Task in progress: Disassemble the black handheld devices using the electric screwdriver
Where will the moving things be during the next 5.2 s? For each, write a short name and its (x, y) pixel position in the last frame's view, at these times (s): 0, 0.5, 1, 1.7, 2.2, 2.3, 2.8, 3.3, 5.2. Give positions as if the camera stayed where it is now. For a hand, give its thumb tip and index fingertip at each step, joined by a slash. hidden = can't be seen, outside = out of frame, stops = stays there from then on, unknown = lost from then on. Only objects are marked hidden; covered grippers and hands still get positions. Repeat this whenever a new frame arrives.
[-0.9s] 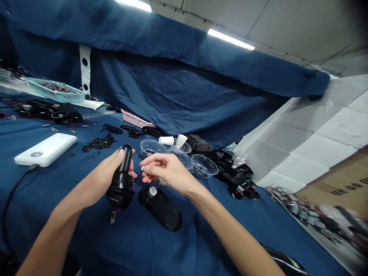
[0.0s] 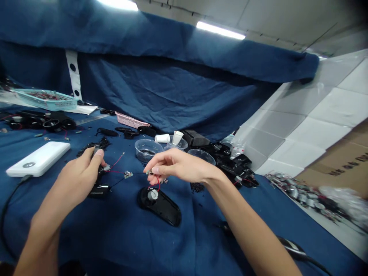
black curved housing shell: (98, 175) (117, 173) (121, 175) (111, 174) (114, 175) (115, 176) (99, 166) (100, 189) (116, 170)
black housing with motor and wires: (159, 205) (159, 202) (159, 200) (160, 198) (159, 197) (158, 199) (157, 199) (158, 203) (146, 212)
left hand: (101, 151)/(102, 164) (123, 177)/(125, 168) (129, 176)/(131, 174) (128, 176)/(124, 174) (129, 176)/(124, 176) (129, 179)/(126, 177) (112, 164)/(106, 168) (125, 191)/(115, 183) (105, 151)/(122, 150)
right hand: (145, 175)/(145, 175) (147, 171)/(139, 175) (136, 175)/(139, 182) (138, 168)/(140, 173) (135, 171)/(137, 177) (134, 173)/(137, 178) (142, 173)/(139, 177) (154, 185)/(149, 176) (149, 183)/(153, 180)

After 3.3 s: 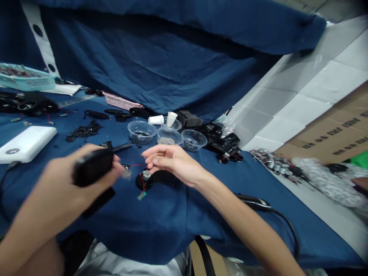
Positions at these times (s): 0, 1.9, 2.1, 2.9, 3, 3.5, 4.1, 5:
black curved housing shell: (94, 170) (108, 151) (116, 149) (141, 141) (136, 147) (144, 150) (145, 151) (149, 153)
black housing with motor and wires: (153, 179) (142, 187) (141, 183) (143, 186) (143, 183) (146, 187) stops
left hand: (120, 170)/(110, 164) (92, 132)/(112, 131) unknown
right hand: (148, 163)/(143, 156) (142, 161)/(146, 159) (144, 160)/(147, 158) (151, 162)/(142, 160) (152, 160)/(143, 159) (156, 153)/(148, 152) (156, 153)/(149, 148) (158, 155)/(158, 157)

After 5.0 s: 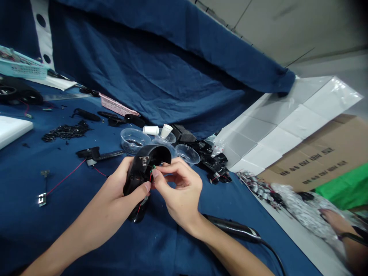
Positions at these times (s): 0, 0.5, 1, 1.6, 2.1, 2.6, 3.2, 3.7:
black curved housing shell: (144, 167) (145, 168) (144, 167) (138, 169) (125, 167) (133, 189) (126, 175) (118, 173)
black housing with motor and wires: (138, 210) (138, 210) (138, 210) (138, 210) (127, 220) (125, 253) (121, 259) (121, 249)
small black button piece: hidden hidden hidden hidden hidden hidden (158, 156) (147, 170)
left hand: (151, 176)/(147, 170) (151, 175)/(146, 168) (150, 178)/(147, 164) (150, 185)/(139, 172) (147, 164)/(135, 167) (155, 175)/(148, 189) (140, 166)/(138, 170) (142, 161)/(137, 159)
right hand: (154, 171)/(154, 174) (153, 170)/(155, 177) (148, 168)/(153, 167) (142, 171)/(152, 179) (177, 159)/(180, 156) (178, 154)/(183, 151) (150, 156)/(155, 155) (133, 181)/(141, 171)

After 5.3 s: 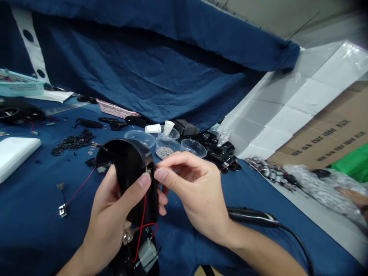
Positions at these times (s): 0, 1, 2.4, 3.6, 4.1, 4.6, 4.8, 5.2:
black curved housing shell: (136, 188) (140, 181) (135, 180) (132, 192) (127, 195) (134, 199) (138, 190) (145, 186)
black housing with motor and wires: (141, 259) (134, 254) (136, 231) (120, 262) (117, 262) (113, 261) (120, 258) (128, 247)
left hand: (156, 173)/(146, 169) (158, 167)/(159, 166) (151, 179)/(145, 190) (144, 191)/(143, 171) unknown
right hand: (142, 179)/(158, 174) (153, 159)/(160, 169) (150, 171)/(123, 183) (144, 192)/(118, 191) (146, 203)/(116, 196) (144, 193)/(125, 204) (149, 166)/(125, 181) (157, 165)/(135, 176)

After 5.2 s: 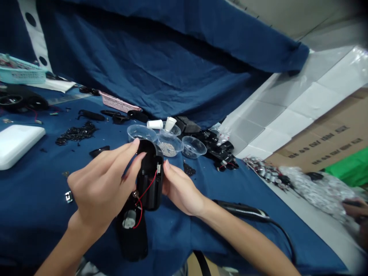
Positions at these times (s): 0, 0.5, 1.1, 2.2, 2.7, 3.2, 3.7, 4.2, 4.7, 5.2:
black curved housing shell: (149, 176) (170, 208) (177, 209) (180, 184) (180, 166) (172, 202) (170, 191) stops
black housing with motor and wires: (132, 230) (136, 263) (162, 264) (162, 264) (174, 222) (155, 211) (133, 199) stops
left hand: (137, 158)/(143, 146) (164, 182)/(163, 187) (181, 178)/(171, 171) (176, 205)/(164, 202) (171, 223)/(160, 229) unknown
right hand: (161, 157)/(139, 167) (174, 187)/(170, 180) (174, 179)/(173, 184) (195, 168)/(189, 170) (195, 145)/(184, 147) (169, 176)/(166, 180) (173, 185)/(172, 185) (178, 191)/(178, 196) (179, 193)/(180, 200) (179, 194)/(181, 201)

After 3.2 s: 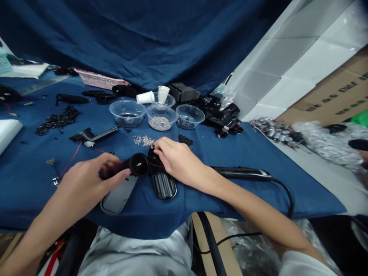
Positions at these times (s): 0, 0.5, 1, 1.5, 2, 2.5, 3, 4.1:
black curved housing shell: (162, 176) (158, 166) (160, 166) (160, 166) (160, 166) (159, 166) (159, 166) (158, 162)
black housing with motor and wires: (146, 186) (122, 178) stops
right hand: (158, 152)/(155, 156) (159, 160)/(159, 160) (166, 165)/(167, 170) (168, 166)/(170, 173) (168, 168)/(172, 174) (167, 168)/(167, 170) (170, 172)/(163, 169) (165, 175)/(164, 160)

